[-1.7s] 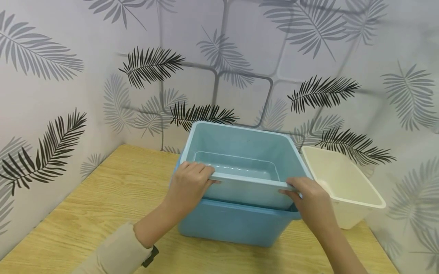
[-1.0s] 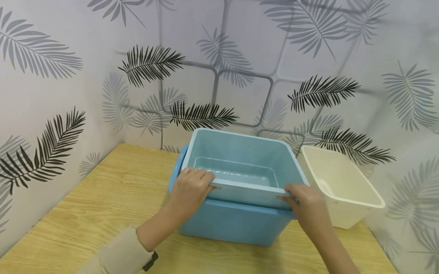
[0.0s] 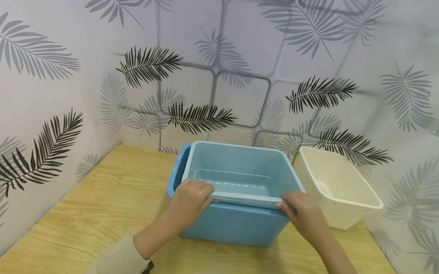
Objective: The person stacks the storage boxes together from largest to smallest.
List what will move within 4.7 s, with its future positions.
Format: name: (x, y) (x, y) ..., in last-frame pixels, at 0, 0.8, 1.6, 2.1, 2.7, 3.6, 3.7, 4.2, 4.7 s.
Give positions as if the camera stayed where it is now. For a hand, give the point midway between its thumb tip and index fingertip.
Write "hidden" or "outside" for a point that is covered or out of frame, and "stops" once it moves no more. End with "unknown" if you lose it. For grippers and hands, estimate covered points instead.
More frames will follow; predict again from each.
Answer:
left hand: (217, 191) (213, 196) (212, 194) (238, 196) (268, 201) (319, 229) (321, 231) (319, 223) (318, 216)
right hand: (275, 198) (266, 202) (266, 202) (277, 198) (306, 200) (323, 206) (325, 209) (324, 204) (320, 200)

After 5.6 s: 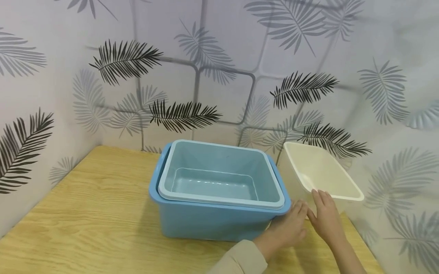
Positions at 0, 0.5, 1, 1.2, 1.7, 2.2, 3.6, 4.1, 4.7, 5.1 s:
cream white storage box: (319, 179) (320, 182) (321, 184) (321, 184) (320, 185) (313, 186) (316, 191) (320, 193) (322, 195) (326, 198)
right hand: (303, 195) (305, 200) (307, 205) (308, 202) (309, 201) (316, 206) (316, 204) (328, 217) (327, 209) (338, 213)

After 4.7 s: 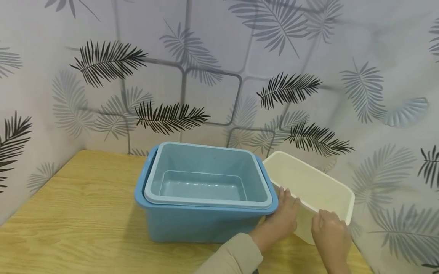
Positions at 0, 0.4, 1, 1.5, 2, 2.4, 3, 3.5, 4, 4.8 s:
cream white storage box: (307, 193) (311, 196) (312, 196) (312, 198) (313, 199) (314, 202) (327, 201) (334, 192) (341, 173) (334, 158)
left hand: (292, 205) (292, 204) (295, 209) (299, 209) (286, 209) (288, 214) (297, 204) (302, 190) (306, 169) (302, 154)
right hand: (313, 207) (323, 210) (331, 211) (336, 210) (329, 215) (336, 221) (350, 217) (360, 209) (369, 188) (377, 174)

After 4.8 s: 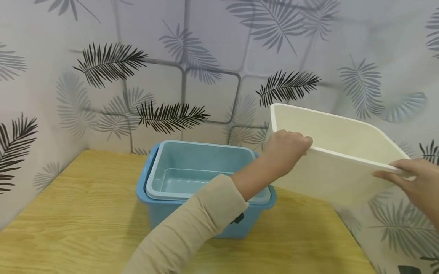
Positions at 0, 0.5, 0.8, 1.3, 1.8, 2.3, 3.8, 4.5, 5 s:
cream white storage box: (331, 154) (310, 148) (295, 146) (270, 143) (252, 141) (238, 141) (218, 151) (213, 156) (212, 162)
left hand: (299, 151) (276, 146) (262, 145) (240, 143) (222, 142) (209, 141) (188, 157) (185, 166) (185, 173)
right hand: (373, 169) (355, 161) (339, 158) (315, 151) (296, 148) (282, 148) (259, 161) (253, 171) (250, 178)

